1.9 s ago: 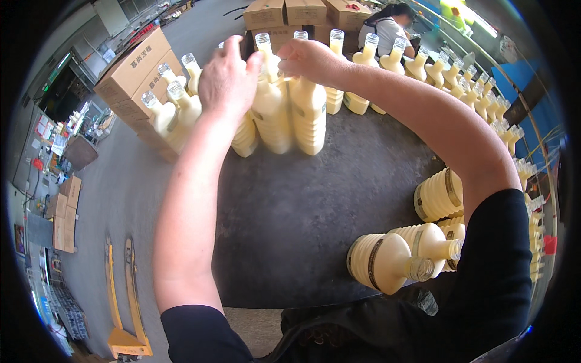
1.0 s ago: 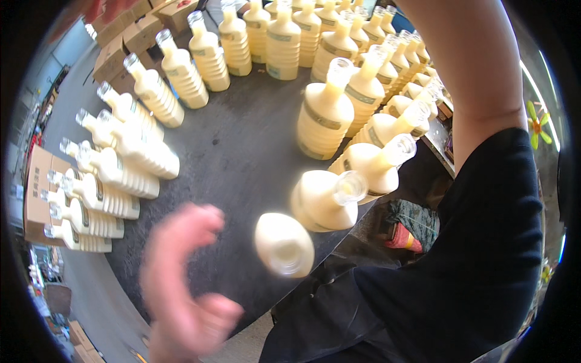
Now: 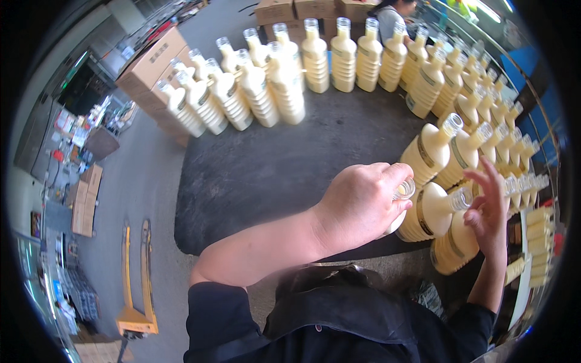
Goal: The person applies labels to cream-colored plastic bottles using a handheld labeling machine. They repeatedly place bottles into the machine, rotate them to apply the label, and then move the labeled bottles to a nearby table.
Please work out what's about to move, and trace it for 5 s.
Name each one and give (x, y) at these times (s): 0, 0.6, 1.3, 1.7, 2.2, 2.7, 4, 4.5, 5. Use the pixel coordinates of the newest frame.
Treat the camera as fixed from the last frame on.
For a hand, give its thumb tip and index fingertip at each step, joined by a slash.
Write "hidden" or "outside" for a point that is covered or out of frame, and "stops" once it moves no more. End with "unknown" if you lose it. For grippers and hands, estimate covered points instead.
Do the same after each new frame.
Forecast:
cream plastic bottle: hidden (179, 197) (172, 167) (167, 157) (175, 140) (169, 131) stops
cream plastic bottle: (396, 216) (210, 162) (195, 138) (193, 129) stops
cream plastic bottle: (427, 213) (392, 215) (222, 131) (219, 121) stops
cream plastic bottle: (457, 245) (429, 253) (252, 154) (250, 141) (249, 125) hidden (250, 106) stops
cream plastic bottle: (427, 154) (427, 154) (427, 154) (427, 154) (427, 154) (427, 154) (417, 185) (224, 215) (165, 212)
cream plastic bottle: (459, 156) (459, 156) (459, 156) (459, 156) (459, 156) (459, 156) (454, 165) (274, 181) (193, 179)
cream plastic bottle: hidden hidden hidden hidden (471, 195) (471, 195) (472, 202) (426, 198) (235, 169)
cream plastic bottle: hidden hidden hidden hidden hidden hidden (497, 244) (464, 239) (265, 195)
left hand: (403, 202)/(405, 177) (192, 139)/(190, 122) (178, 113)/(178, 101) (164, 107)/(163, 91) (160, 105)/(155, 91) (136, 105)/(129, 99) (471, 140)/(468, 120) (252, 157)/(253, 128) (167, 164)/(165, 151)
right hand: (464, 214)/(480, 164) (423, 215)/(421, 186) (205, 102)/(218, 85) (210, 91)/(219, 71) (231, 93)/(239, 84) (223, 106)/(233, 73) (497, 198)/(500, 169) (464, 197)/(462, 167) (204, 152)/(214, 130)

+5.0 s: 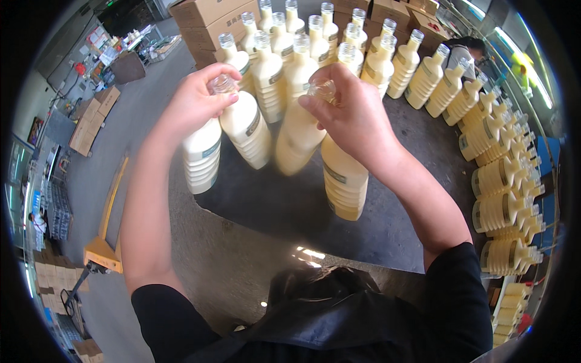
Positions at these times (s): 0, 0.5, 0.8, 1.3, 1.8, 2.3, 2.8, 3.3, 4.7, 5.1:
cream plastic bottle: (202, 152) (204, 135) (208, 120) (216, 111) stops
cream plastic bottle: (245, 127) (245, 115) stops
cream plastic bottle: (300, 134) (285, 126) stops
cream plastic bottle: (345, 174) (334, 162) (340, 149) (340, 146) (316, 143) (326, 89) stops
cream plastic bottle: hidden hidden hidden (496, 213) (496, 213) (496, 213) (496, 213) (479, 261) (386, 121) (385, 109)
cream plastic bottle: hidden hidden hidden (504, 258) (504, 258) (504, 258) (504, 258) (502, 264) (412, 110) (408, 104)
cream plastic bottle: hidden hidden hidden hidden hidden hidden (533, 235) (533, 235) (451, 136) (436, 116)
cream plastic bottle: hidden hidden hidden hidden hidden hidden (528, 268) (520, 264) (480, 184) (465, 155)
left hand: (235, 98)/(238, 83) (224, 81)/(229, 56) (198, 50)/(199, 39) (206, 52)/(202, 41) (161, 72)/(163, 59) (414, 144)/(401, 39) (520, 261)/(540, 235) (528, 261)/(537, 247) (444, 89)/(442, 76) (438, 78)/(435, 66)
right hand: (305, 102)/(321, 84) (281, 91)/(301, 64) (311, 88)/(327, 73) (333, 99)/(344, 92) (315, 97)/(325, 85) (409, 189)/(446, 147) unknown

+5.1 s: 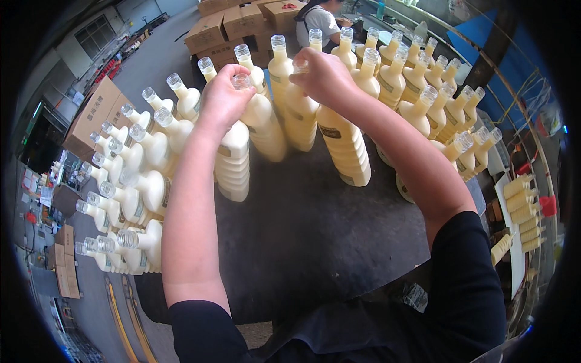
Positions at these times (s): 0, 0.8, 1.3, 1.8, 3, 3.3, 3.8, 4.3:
cream plastic bottle: (232, 159) (230, 143) (254, 119) stops
cream plastic bottle: (263, 125) (290, 104) stops
cream plastic bottle: (300, 113) (323, 99) stops
cream plastic bottle: (344, 143) (335, 110) (335, 110) (364, 98) stops
cream plastic bottle: hidden (443, 161) (443, 161) (443, 161) (433, 164) (410, 229) (244, 314) (156, 352)
cream plastic bottle: hidden (465, 161) (465, 161) (465, 161) (452, 185) (447, 194) (280, 266) (169, 317)
cream plastic bottle: hidden (481, 156) (481, 156) (481, 156) (470, 165) (462, 166) (375, 227) (260, 291)
left hand: (254, 89)/(246, 76) (218, 67)/(215, 62) (209, 77)/(191, 75) (266, 94)/(239, 65) (479, 146)/(478, 131) (464, 152)/(462, 134) (267, 261)/(265, 237) (132, 322)/(119, 306)
right hand: (294, 76)/(300, 62) (315, 45)/(320, 42) (321, 56)/(329, 56) (306, 61)/(322, 55) (486, 135)/(486, 123) (481, 143)/(482, 130) (410, 202)/(406, 166) (254, 289)/(237, 255)

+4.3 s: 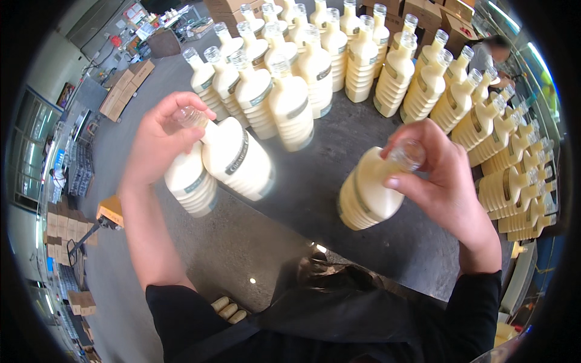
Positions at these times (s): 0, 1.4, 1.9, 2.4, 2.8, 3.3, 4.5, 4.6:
cream plastic bottle: (191, 180) (164, 140) (172, 128) (152, 113) (152, 113) hidden hidden hidden
cream plastic bottle: (238, 159) (178, 135) (178, 135) (180, 139) (177, 140) hidden hidden hidden
cream plastic bottle: (372, 189) (208, 161) (208, 155) (207, 162) (204, 162) hidden hidden hidden
left hand: (200, 134)/(205, 109) (150, 102)/(152, 74) (171, 98)/(161, 87) (191, 111)/(178, 102) (184, 112)/(171, 102) (162, 122)/(154, 111) (421, 261)/(440, 253) (420, 261)/(439, 252)
right hand: (384, 178)/(395, 141) (197, 145)/(201, 117) (232, 141)/(226, 106) (197, 143)/(198, 118) (190, 137)/(196, 114) (192, 148)/(186, 133) (452, 319)/(464, 316) (453, 320)/(465, 317)

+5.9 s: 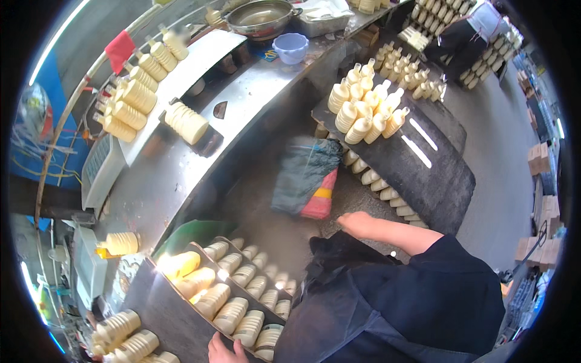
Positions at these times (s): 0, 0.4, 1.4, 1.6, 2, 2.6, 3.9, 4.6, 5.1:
white backing paper sheet: (207, 56) (207, 56) (207, 56) (207, 56) (207, 56) (207, 56) (207, 56) (217, 50) (221, 47)
left hand: (237, 342)/(215, 335) (239, 292)/(221, 274) (197, 174)/(188, 164) (199, 175)/(194, 166) (199, 177)/(195, 167) (206, 179)/(201, 170) (204, 196)/(190, 180) (204, 195)/(189, 179) (194, 195)/(186, 185)
right hand: (345, 232)/(341, 224) (360, 211)/(361, 204) (274, 132)/(266, 119) (278, 131)/(269, 119) (278, 132)/(269, 120) (277, 132)/(269, 122) (205, 96)/(207, 95) (228, 62)/(230, 64) (217, 64)/(224, 56)

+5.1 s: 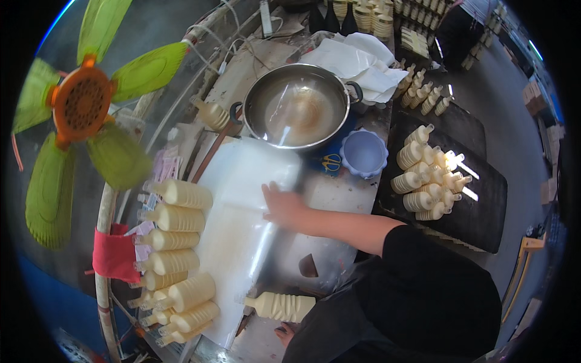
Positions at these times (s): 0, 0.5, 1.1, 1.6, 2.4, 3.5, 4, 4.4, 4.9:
white backing paper sheet: (254, 174) (295, 58) (342, 67) (342, 67) hidden hidden hidden hidden hidden
blue label sheet: (167, 333) (167, 333) (167, 333) (167, 333) (167, 333) (174, 320) (174, 318) (170, 321) (170, 324)
left hand: (290, 325)/(278, 320) (292, 323)/(275, 323) (305, 328)/(290, 326) (304, 322)/(293, 317) (173, 328)/(176, 325) (199, 320)/(200, 320) (203, 323)/(201, 323) (196, 323)/(194, 322) (195, 327)/(192, 325)
right hand: (269, 211)/(270, 192) (348, 61)/(342, 53) (341, 69)/(343, 56) (294, 236)/(267, 230) (291, 224)/(273, 223) (298, 223)/(278, 222) stops

